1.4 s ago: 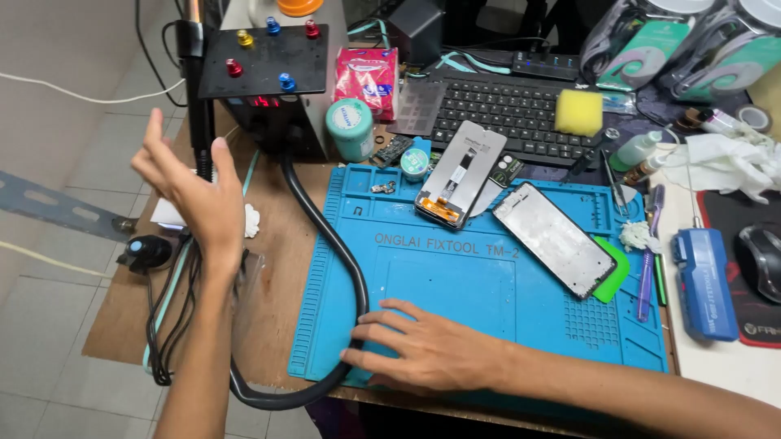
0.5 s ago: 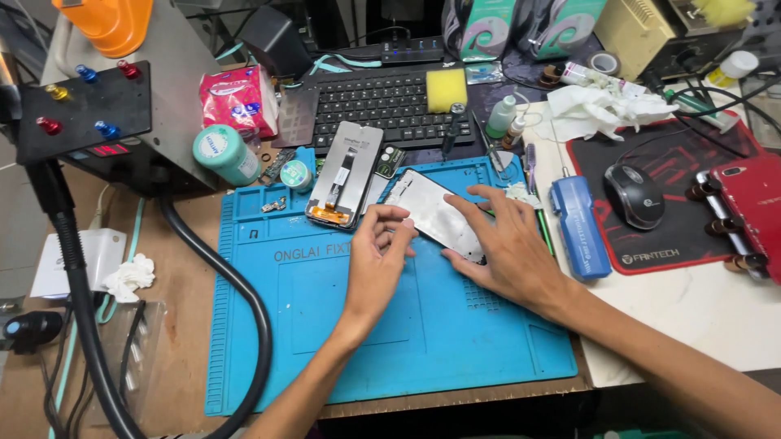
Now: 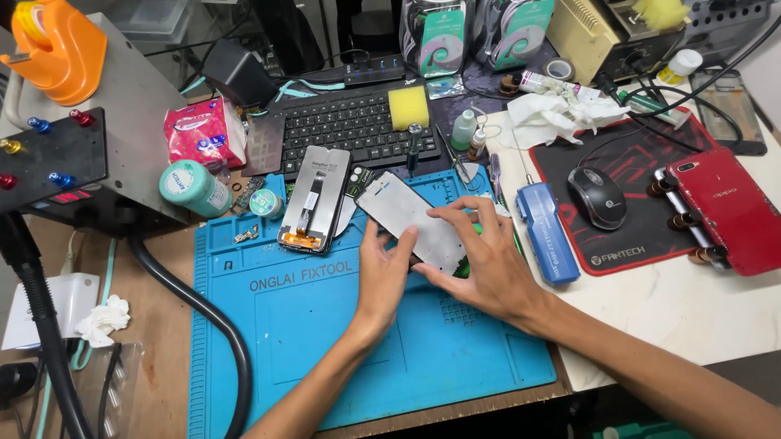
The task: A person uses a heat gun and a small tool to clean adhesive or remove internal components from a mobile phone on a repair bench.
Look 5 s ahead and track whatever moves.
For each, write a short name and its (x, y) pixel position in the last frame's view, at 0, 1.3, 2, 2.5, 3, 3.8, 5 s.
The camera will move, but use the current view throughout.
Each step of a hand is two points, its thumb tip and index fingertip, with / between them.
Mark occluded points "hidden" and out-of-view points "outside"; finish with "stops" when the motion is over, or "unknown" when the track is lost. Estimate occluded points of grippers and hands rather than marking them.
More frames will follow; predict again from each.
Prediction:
phone frame with silver plate: (412, 222) (370, 215) (378, 221) stops
blue electric glue remover tool: (547, 233) (498, 195) (501, 217) (500, 219) (502, 221) (504, 218) (507, 216)
left hand: (415, 225)/(383, 199) (377, 196)/(374, 188) (376, 215)/(369, 190) (376, 214)/(368, 187) (378, 218)/(376, 194) (379, 222)/(378, 203) (376, 223)/(377, 202)
right hand: (422, 267)/(429, 213) (476, 212)/(466, 162) (481, 233)/(478, 196) (482, 236)/(480, 198) (485, 234)/(481, 200) (488, 231)/(484, 197) (487, 231)/(485, 194)

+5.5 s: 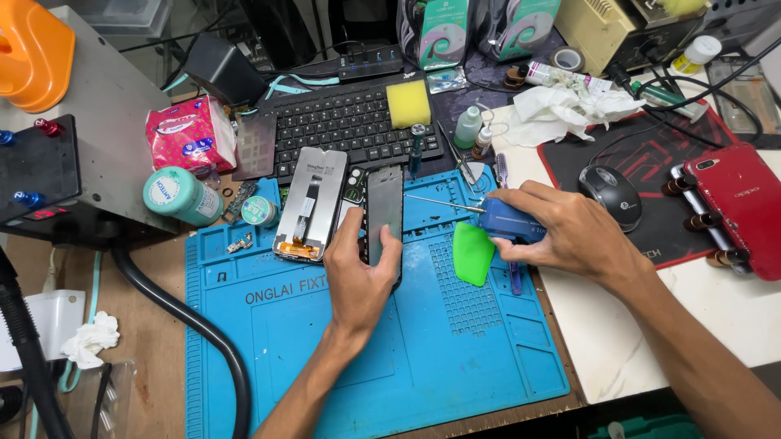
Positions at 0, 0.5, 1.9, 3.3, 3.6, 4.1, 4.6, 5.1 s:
phone frame with silver plate: (384, 226) (382, 225) (377, 223) (371, 222) (369, 222) (376, 225) (373, 218) (375, 217)
left hand: (376, 234)/(377, 209) (376, 231)/(379, 211) (377, 223)/(373, 202) (373, 211)/(369, 200) (372, 210)/(368, 200) (376, 214)/(375, 201) (375, 219)/(367, 196) (373, 218)/(371, 225)

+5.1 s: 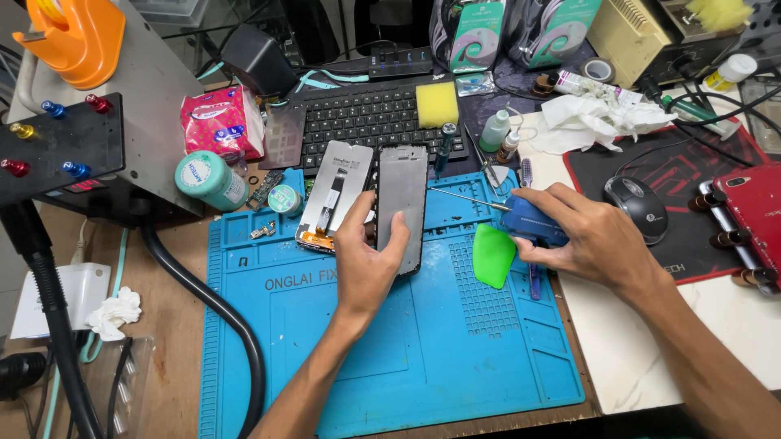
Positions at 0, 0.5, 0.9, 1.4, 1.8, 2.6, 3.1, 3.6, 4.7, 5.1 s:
left hand: (400, 212)/(396, 219) (400, 216)/(399, 213) (399, 216)/(398, 215) (400, 215)/(399, 215) (398, 211)/(396, 219) (399, 210)/(399, 211) (397, 209)/(398, 214) (397, 210)/(398, 213) (396, 209)/(399, 191) (400, 211)/(401, 214)

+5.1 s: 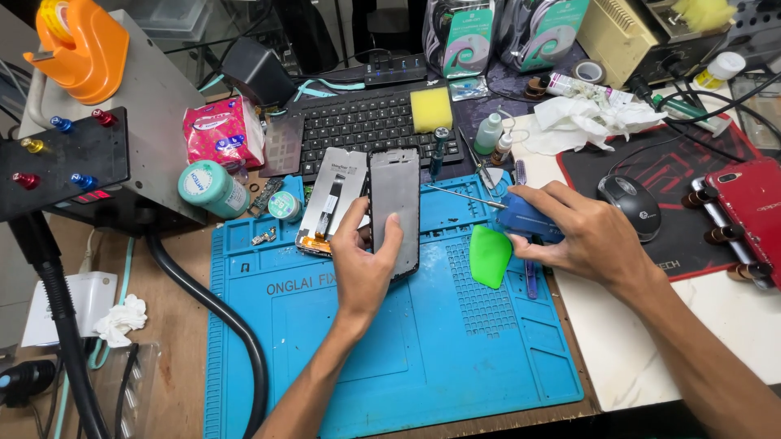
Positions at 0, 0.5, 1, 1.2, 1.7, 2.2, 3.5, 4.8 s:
phone frame with silver plate: (394, 213) (402, 211) (396, 215) (396, 216) (401, 218) (401, 217) (405, 212) (426, 226)
blue electric glue remover tool: (531, 219) (530, 220) (528, 225) (522, 229) (521, 233) (524, 227) (510, 251) (511, 247)
left hand: (395, 215)/(396, 218) (399, 219)/(394, 227) (396, 213)/(400, 202) (394, 212)/(393, 188) (397, 214)/(399, 197) (386, 210)/(394, 191) (391, 210)/(394, 187) (390, 200)/(425, 197)
right hand: (512, 242)/(513, 190) (511, 241)/(512, 191) (508, 246)/(507, 196) (505, 252)/(500, 201) (500, 253)/(498, 211) (505, 245)/(503, 200) (495, 273)/(486, 232) (495, 269)/(488, 226)

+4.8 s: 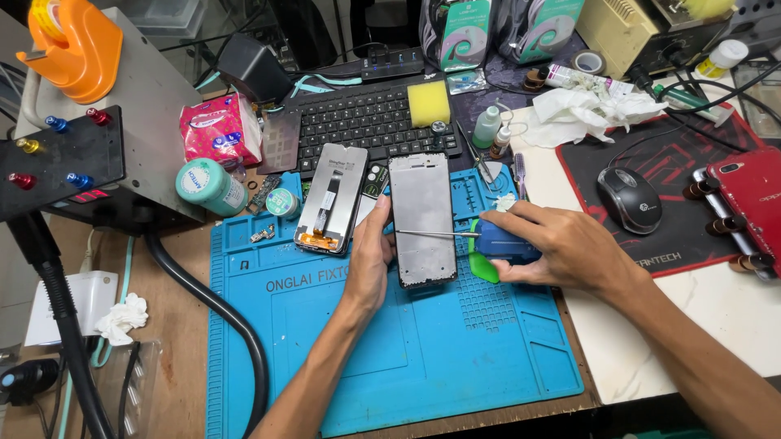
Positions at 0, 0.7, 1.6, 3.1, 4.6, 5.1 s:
phone frame with silver plate: (423, 219) (376, 199) (375, 206) (394, 196) (378, 198) (416, 235)
blue electric glue remover tool: (510, 240) (521, 226) (517, 225) (526, 217) stops
left hand: (386, 194)/(422, 191) (383, 203)/(351, 172) (407, 225)/(385, 205) (393, 209)/(392, 218) (385, 201)/(382, 180) (410, 224)/(412, 220)
right hand: (493, 262)/(487, 219) (504, 244)/(500, 198) (498, 243)/(497, 198) (507, 240)/(506, 189) stops

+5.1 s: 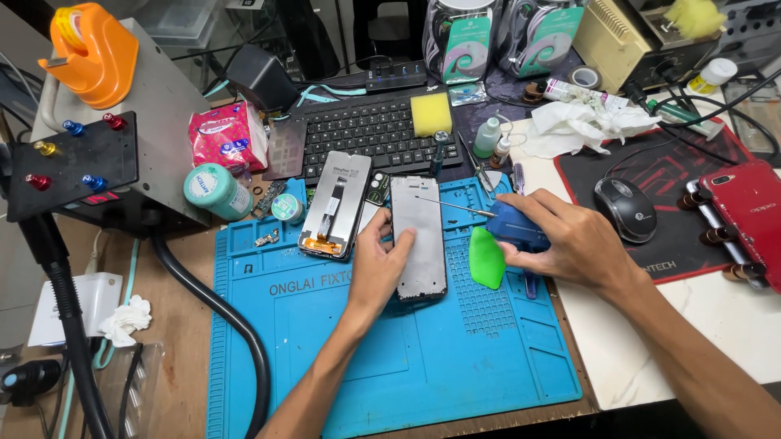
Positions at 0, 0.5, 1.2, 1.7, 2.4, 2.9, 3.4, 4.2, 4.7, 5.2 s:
blue electric glue remover tool: (520, 227) (521, 228) (526, 223) (516, 228) (510, 231) (521, 223) (521, 230) (521, 240) (513, 257) (516, 256)
left hand: (411, 229)/(413, 225) (395, 223)/(384, 252) (402, 194)/(404, 183) (413, 205)/(418, 196) (402, 206)/(410, 200) (353, 186)/(364, 174) (428, 218)/(423, 203) (421, 237)/(417, 234) (411, 276)/(409, 276) (414, 292)/(412, 293)
right hand: (501, 246)/(501, 198) (499, 248)/(502, 203) (503, 239)/(506, 195) (496, 247)/(496, 202) (491, 249)/(493, 205) (500, 242)/(503, 197) (501, 246)/(500, 204) (503, 262)/(497, 216) (500, 277)/(495, 232) (502, 277)/(502, 235)

